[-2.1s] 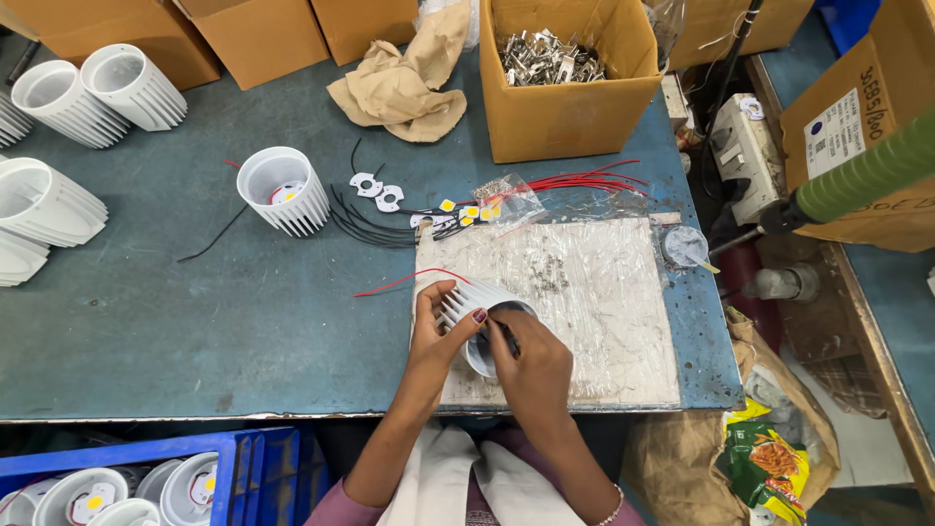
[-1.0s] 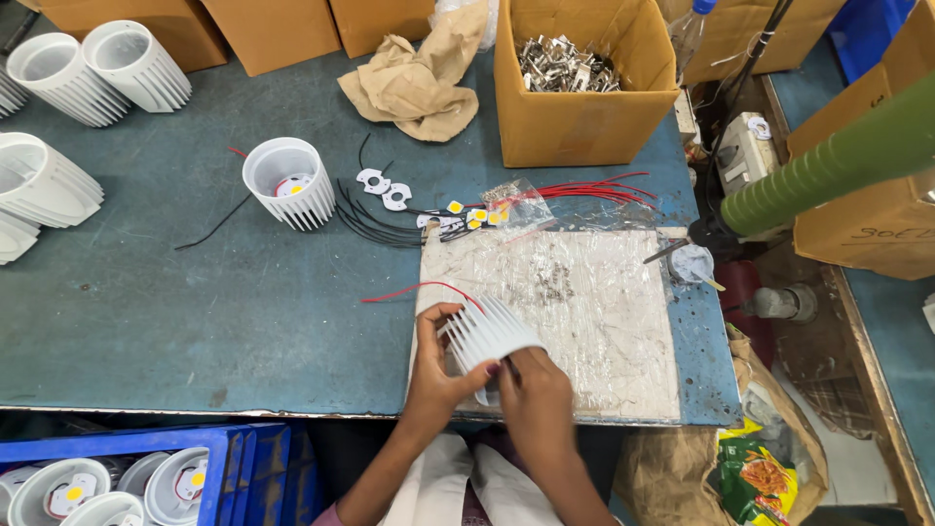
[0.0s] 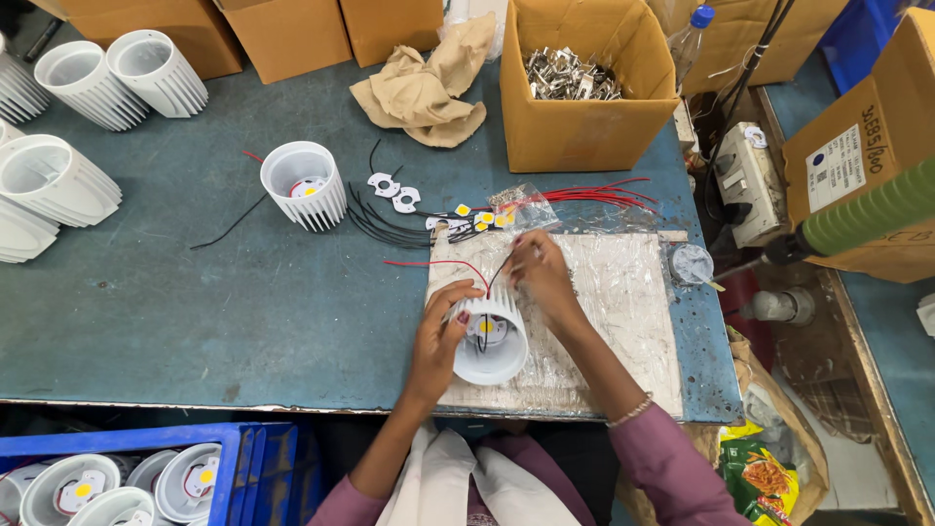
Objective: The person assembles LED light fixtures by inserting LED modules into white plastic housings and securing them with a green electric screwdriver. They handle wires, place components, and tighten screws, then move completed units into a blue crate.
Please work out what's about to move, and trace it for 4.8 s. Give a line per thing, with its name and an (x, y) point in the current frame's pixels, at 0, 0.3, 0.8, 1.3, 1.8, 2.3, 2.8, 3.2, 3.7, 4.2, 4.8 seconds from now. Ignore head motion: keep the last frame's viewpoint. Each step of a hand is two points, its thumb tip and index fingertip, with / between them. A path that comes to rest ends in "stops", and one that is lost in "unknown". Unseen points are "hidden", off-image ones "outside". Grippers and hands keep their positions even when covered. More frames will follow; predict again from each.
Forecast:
white ribbed housing with wired LED module: (488, 336) (483, 327) (481, 318) (472, 325) (471, 330) (462, 333) (467, 333) (456, 331) stops
green and yellow snack packet: (760, 476) (760, 476) (760, 476) (760, 476) (760, 476) (760, 476) (821, 361) (816, 372) (779, 455) (747, 433) (791, 446)
left hand: (466, 316)/(477, 296) (486, 323)/(473, 286) (471, 320)/(470, 277) (452, 332)/(466, 285) (457, 321)/(463, 287) (454, 326)/(459, 293) (460, 324)/(462, 295) (451, 326)/(453, 294) stops
right hand: (518, 243)/(514, 252) (511, 238)/(502, 251) (498, 254)/(488, 263) (504, 252)/(494, 263) (501, 253)/(494, 265) (662, 342)/(668, 338) (808, 365)/(869, 377) (842, 391)/(855, 390) (787, 496)/(794, 486) (749, 429)/(769, 427) (829, 481)/(835, 480)

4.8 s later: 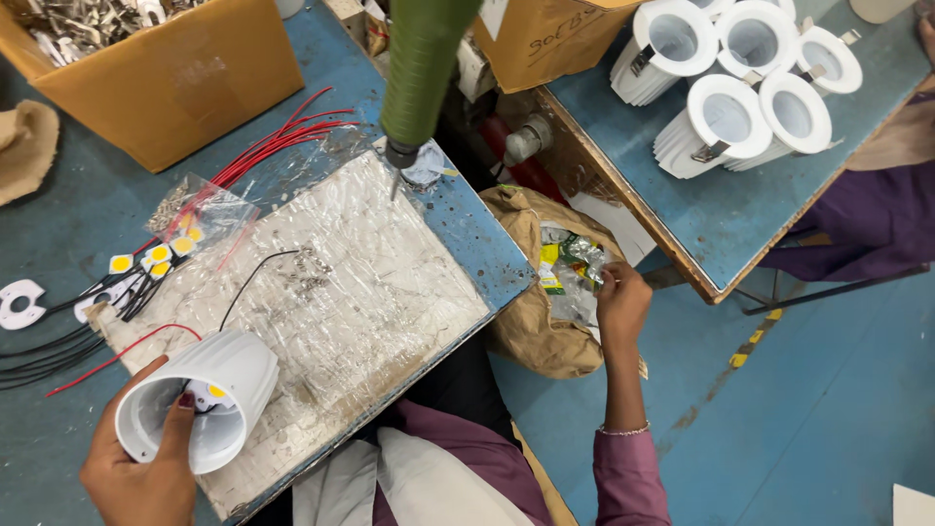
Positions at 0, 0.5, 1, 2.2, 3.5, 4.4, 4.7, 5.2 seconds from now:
white ribbed housing with wired LED module: (199, 400) (224, 405) (236, 394) (232, 393) (236, 393) stops
green and yellow snack packet: (573, 260) (556, 280) stops
left hand: (189, 398)/(166, 370) (197, 407)/(165, 374) (195, 420)/(164, 388) (179, 401)/(152, 376) (225, 377)/(165, 383) (174, 411)/(155, 386) (214, 411)/(174, 365) (213, 412)/(181, 377)
right hand: (603, 271)/(606, 267) (337, 346)/(320, 349) (219, 315)/(211, 327) (224, 300)/(224, 318) (225, 299)/(238, 316) (236, 295)/(248, 316) stops

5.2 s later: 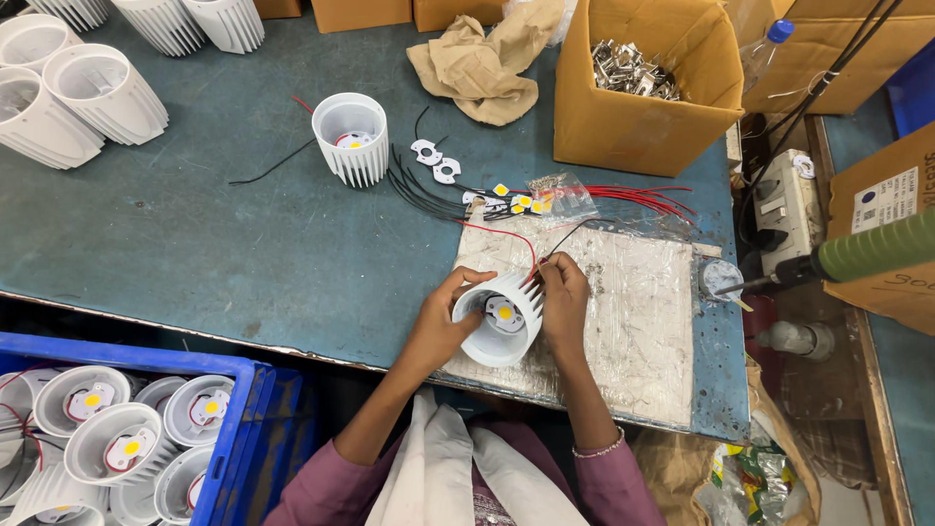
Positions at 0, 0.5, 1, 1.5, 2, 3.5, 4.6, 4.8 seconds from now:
white ribbed housing with wired LED module: (498, 319) (497, 321) (502, 326) (503, 325) (509, 321) (512, 264) stops
clear plastic bottle with blue cap: (760, 58) (760, 58) (760, 58) (760, 58) (760, 58) (824, 20) (757, 53) (747, 65)
left hand: (482, 316)/(491, 282) (485, 302)/(489, 276) (488, 307)/(481, 292) (483, 304)/(477, 288) (488, 310)/(508, 274) (472, 265)/(498, 244) stops
right hand: (544, 263)/(540, 280) (544, 264)/(539, 281) (540, 261)/(531, 278) (549, 249)/(521, 266) (633, 224)/(608, 231) (872, 49)/(877, 44) (749, 34)/(759, 29) outside

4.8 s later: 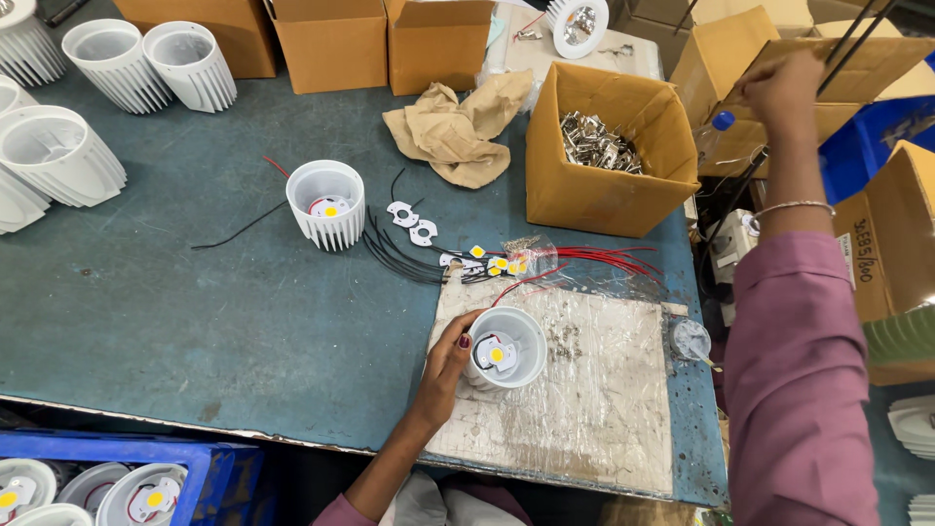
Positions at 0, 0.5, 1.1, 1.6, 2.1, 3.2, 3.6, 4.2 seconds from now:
white ribbed housing with wired LED module: (503, 349) (500, 356) (502, 351) (509, 353) (509, 375) stops
beige cloth rag: (454, 130) (454, 130) (453, 128) (463, 143) (437, 195) (366, 226) (478, 281) (460, 205)
left hand: (465, 337)/(486, 313) (468, 338)/(485, 315) (477, 336)/(494, 316) (477, 335)/(495, 317) (433, 293)/(407, 247) (290, 188)/(352, 173) (419, 263)/(461, 247) (396, 157)/(428, 159)
right hand: (744, 81)/(737, 77) (570, 82)/(585, 82) (444, 148)/(439, 140) (467, 115)/(474, 122) (450, 153)/(444, 165) (634, 329)/(528, 288) (635, 341)/(521, 288) (662, 381)/(561, 316)

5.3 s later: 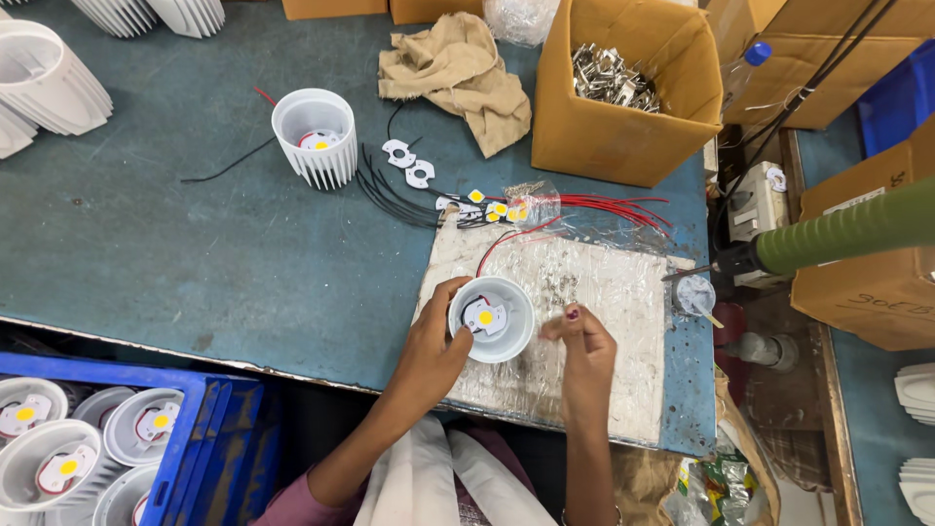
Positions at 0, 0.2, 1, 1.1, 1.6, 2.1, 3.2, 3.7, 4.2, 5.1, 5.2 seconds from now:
white ribbed housing with wired LED module: (491, 320) (489, 328) (490, 317) (490, 318) (485, 327) (492, 339) (491, 347) (490, 330) (490, 330) (487, 322) (487, 321)
green electric screwdriver: (847, 231) (847, 231) (847, 231) (847, 231) (847, 231) (847, 231) (847, 231) (847, 231) (824, 341) (676, 266) (670, 266)
left hand: (465, 331)/(465, 283) (467, 336)/(466, 288) (471, 326)/(471, 299) (474, 333)/(471, 304) (467, 324)/(470, 303) (469, 328)/(476, 311) (479, 328)/(487, 313) stops
right hand: (569, 311)/(554, 328) (524, 322)/(522, 300) (516, 315)/(513, 298) (516, 314)/(514, 297) (512, 323)/(511, 305) (508, 354)/(522, 333) (503, 358)/(522, 340) outside/(918, 220) outside/(891, 330) (788, 342)/(644, 270) (783, 344)/(642, 269)

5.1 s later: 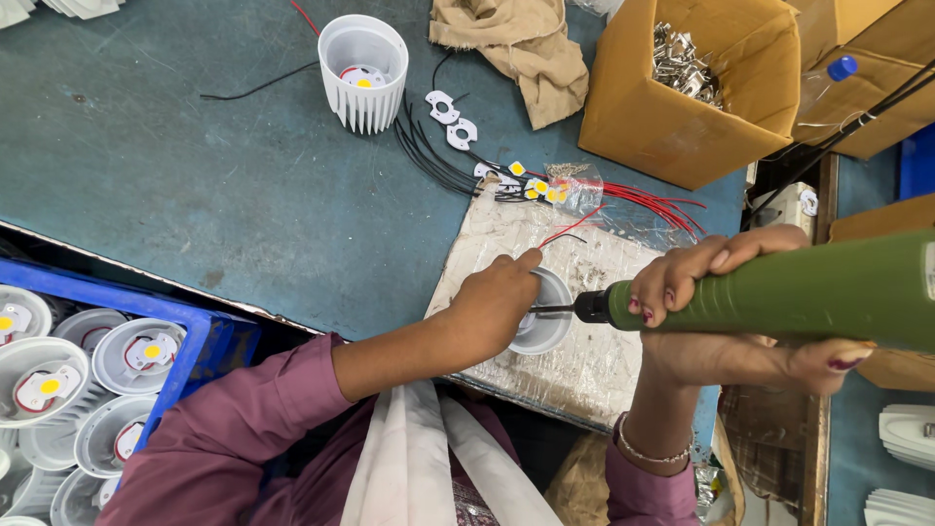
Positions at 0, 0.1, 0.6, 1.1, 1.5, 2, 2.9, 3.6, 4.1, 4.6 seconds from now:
green electric screwdriver: (782, 292) (775, 289) (776, 328) (812, 318) (818, 314) (868, 333) (932, 320) stops
left hand: (507, 310)/(515, 300) (507, 310)/(515, 300) (510, 310)/(517, 301) (509, 320)/(519, 304) (509, 315)/(521, 302) (505, 322)/(514, 296) (497, 293)/(515, 286) (509, 296)/(513, 284) (531, 295)/(533, 285) (515, 303)/(522, 287)
right hand: (883, 389)/(721, 284) (880, 391)/(719, 284) (799, 420)/(685, 282) (840, 404)/(705, 274) (835, 401)/(704, 275) outside/(872, 292) (556, 395)/(584, 321) (514, 360)/(516, 324) (510, 356)/(521, 336) (513, 358)/(517, 339)

